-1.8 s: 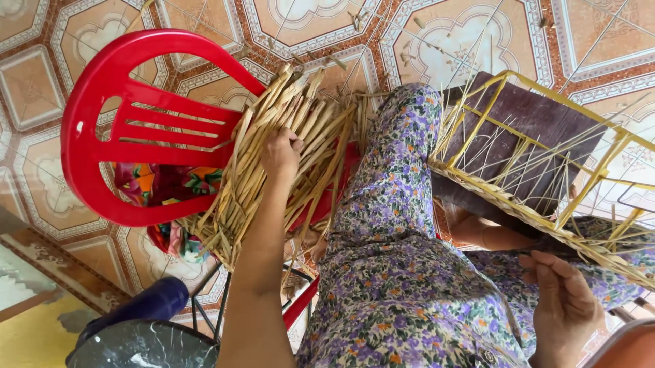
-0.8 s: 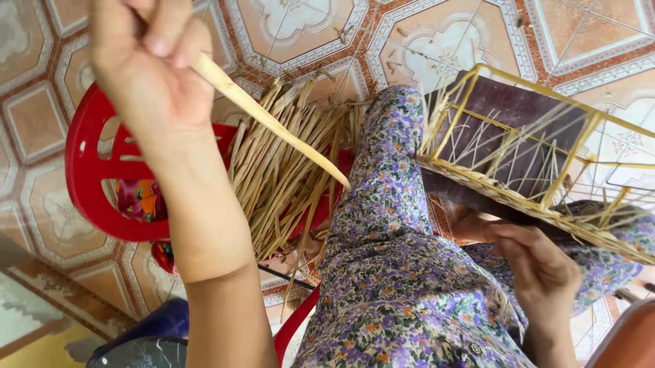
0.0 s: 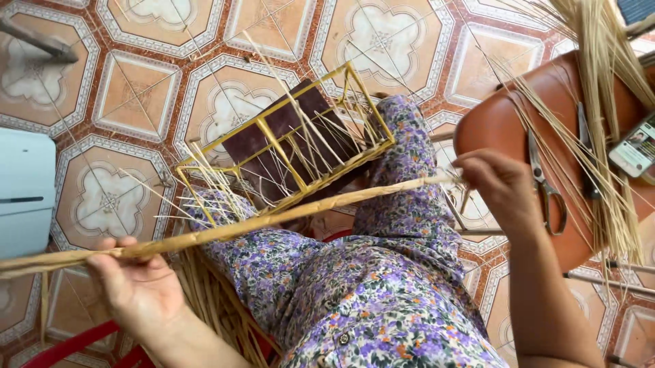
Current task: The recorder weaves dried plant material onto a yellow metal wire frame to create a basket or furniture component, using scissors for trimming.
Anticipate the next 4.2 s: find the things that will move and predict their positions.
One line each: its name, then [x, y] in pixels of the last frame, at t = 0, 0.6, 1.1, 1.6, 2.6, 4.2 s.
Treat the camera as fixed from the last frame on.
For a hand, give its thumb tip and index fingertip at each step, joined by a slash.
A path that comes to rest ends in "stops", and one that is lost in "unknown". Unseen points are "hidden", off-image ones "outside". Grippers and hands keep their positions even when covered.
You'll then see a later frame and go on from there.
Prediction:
dried plant strand: [230, 229] [285, 211] [287, 226] [248, 262] [337, 285] [323, 272]
large metal scissors: [542, 184] [547, 181] [488, 291] [476, 252] [569, 260] [569, 260]
left hand: [91, 264]/[112, 256] [141, 262]/[153, 250] [144, 290]/[153, 272] [123, 330]/[134, 310] [332, 311]/[330, 285] [318, 282]/[308, 271]
right hand: [465, 165]/[455, 164] [545, 207]/[566, 193] [501, 310]/[467, 260] [484, 267]/[460, 230] [390, 272]/[383, 247] [347, 259]/[341, 244]

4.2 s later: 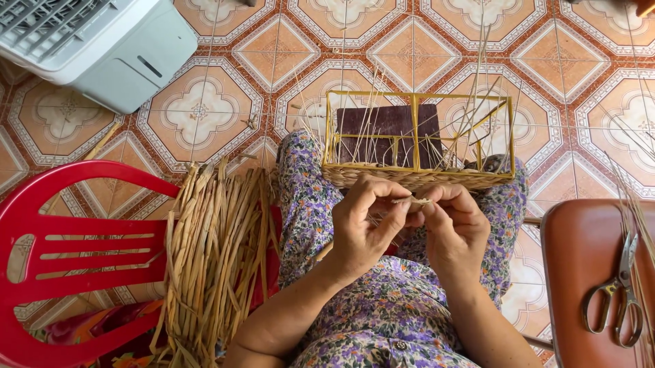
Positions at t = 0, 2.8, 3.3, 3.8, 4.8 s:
dried plant strand: [407, 204] hidden [262, 273] [381, 262] [393, 259]
large metal scissors: [619, 286] [616, 287] [623, 312] [597, 287] [491, 185]
right hand: [427, 209]/[429, 196] [604, 312]/[624, 313] [623, 331]/[631, 321] unknown

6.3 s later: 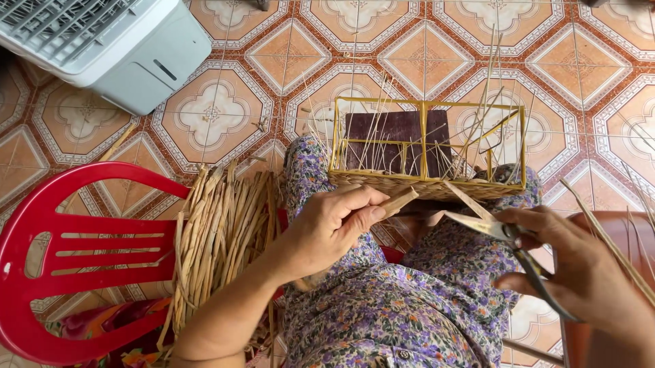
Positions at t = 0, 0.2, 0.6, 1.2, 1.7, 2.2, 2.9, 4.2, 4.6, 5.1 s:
dried plant strand: [381, 210] [389, 215] [394, 227] [387, 226] [297, 240] [296, 239] [429, 265] [418, 195] [422, 207] [381, 234]
large metal scissors: [510, 237] [518, 241] [503, 246] [498, 254] [626, 290] [634, 346] [627, 318] stops
left hand: [382, 213]/[388, 210] [382, 221]/[386, 213] [387, 233]/[392, 224] [387, 230]/[388, 223] [321, 194]/[326, 200] [316, 205]/[322, 192] [408, 264]/[412, 265] [330, 183]/[331, 172] [330, 191]/[330, 180] [335, 193]/[336, 183]
right hand: [500, 282]/[507, 212] [515, 287]/[501, 212] [511, 291]/[487, 220] [505, 282]/[488, 230] [600, 308]/[634, 283] [616, 366]/outside [507, 279]/[506, 273] [413, 196]/[416, 189] [421, 208]/[424, 200] [379, 221]/[379, 225]

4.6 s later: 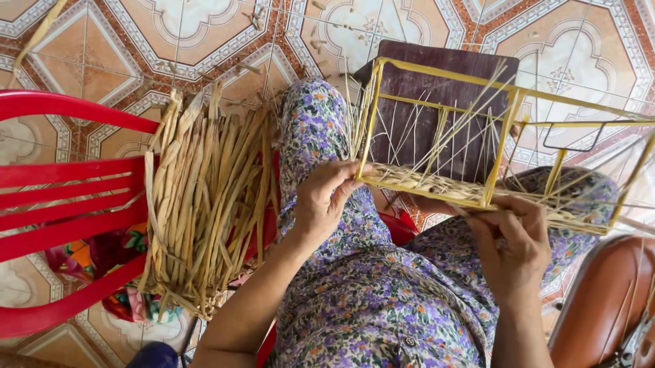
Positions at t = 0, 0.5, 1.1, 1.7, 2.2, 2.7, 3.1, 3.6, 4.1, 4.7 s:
dried plant strand: [476, 220] [416, 244] [397, 232] [387, 231] [387, 227] [386, 219] [385, 219] [384, 218] [384, 214] [376, 197]
left hand: [361, 177]/[365, 165] [368, 183]/[371, 167] [371, 177]/[371, 172] [357, 168]/[371, 166] [374, 167]/[383, 171] [370, 158]/[373, 168] [375, 162]/[381, 169] [373, 162]/[386, 167] [376, 168]/[382, 173] [337, 159]/[343, 165]
right hand: [474, 219]/[482, 213] [417, 226]/[415, 230] [398, 206]/[396, 211] [390, 197]/[387, 201] [391, 196]/[388, 203] [394, 193]/[383, 200] [390, 184]/[379, 193] [389, 186]/[378, 189] [392, 184]/[381, 189] [385, 210]/[382, 196]

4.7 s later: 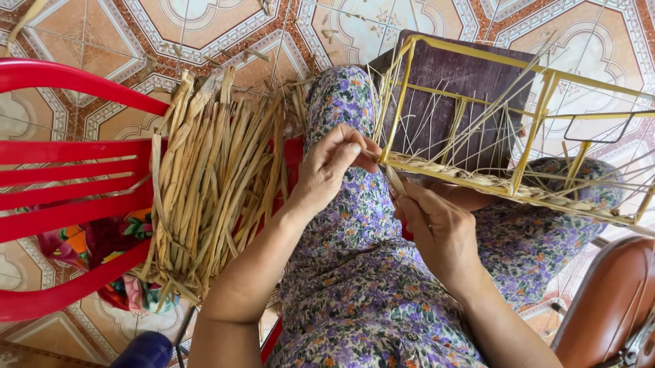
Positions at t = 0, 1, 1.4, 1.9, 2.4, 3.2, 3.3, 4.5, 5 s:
yellow wire basket frame: [527, 135] [526, 135] [503, 127] [498, 124] [514, 128] [519, 127] [520, 131] [516, 108] [508, 110]
dried plant strand: [397, 186] [382, 242] [441, 126] [475, 4] [550, 81] [473, 162] [498, 47] [428, 39] [423, 34]
left hand: [358, 146]/[364, 153] [389, 162]/[388, 157] [388, 165]/[382, 155] [383, 158]/[379, 152] [391, 151]/[382, 145] [459, 115]/[460, 104] [464, 67]/[472, 72] [384, 150]/[378, 133] [382, 141]/[376, 137]
right hand: [407, 200]/[403, 186] [395, 327]/[371, 296] [471, 52]/[446, 29] outside outside [619, 99]/[624, 63] [604, 62]/[602, 35] unknown

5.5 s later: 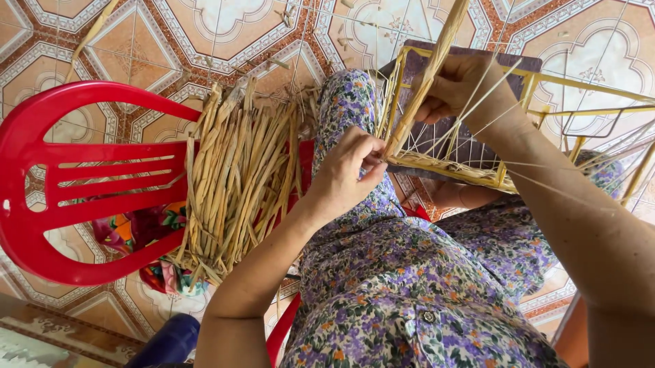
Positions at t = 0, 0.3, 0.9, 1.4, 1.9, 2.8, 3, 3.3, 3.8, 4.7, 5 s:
yellow wire basket frame: [517, 125] [521, 124] [521, 126] [520, 126] [522, 126] [514, 128] [512, 132] [510, 128] [508, 126] [495, 133] [511, 135]
dried plant strand: [430, 74] [437, 80] [433, 85] [434, 84] [432, 85] [422, 88] [420, 107] [410, 239] [409, 241] [422, 60] [442, 67]
left hand: [386, 164]/[380, 154] [390, 158]/[385, 148] [385, 163]/[384, 149] [388, 157]/[383, 147] [386, 154]/[380, 151] [382, 149]/[382, 143] [382, 152]/[378, 135] [379, 150]/[376, 138] [380, 148]/[373, 137] [392, 164]/[397, 157] [393, 165]/[393, 158]
right hand: [421, 79]/[416, 84] [425, 79]/[423, 82] [415, 95]/[411, 100] [413, 104]/[410, 107] [417, 114]/[412, 115] [387, 168]/[384, 162] [388, 199]/[387, 191] [454, 344]/[447, 340] [433, 305]/[416, 276] unknown

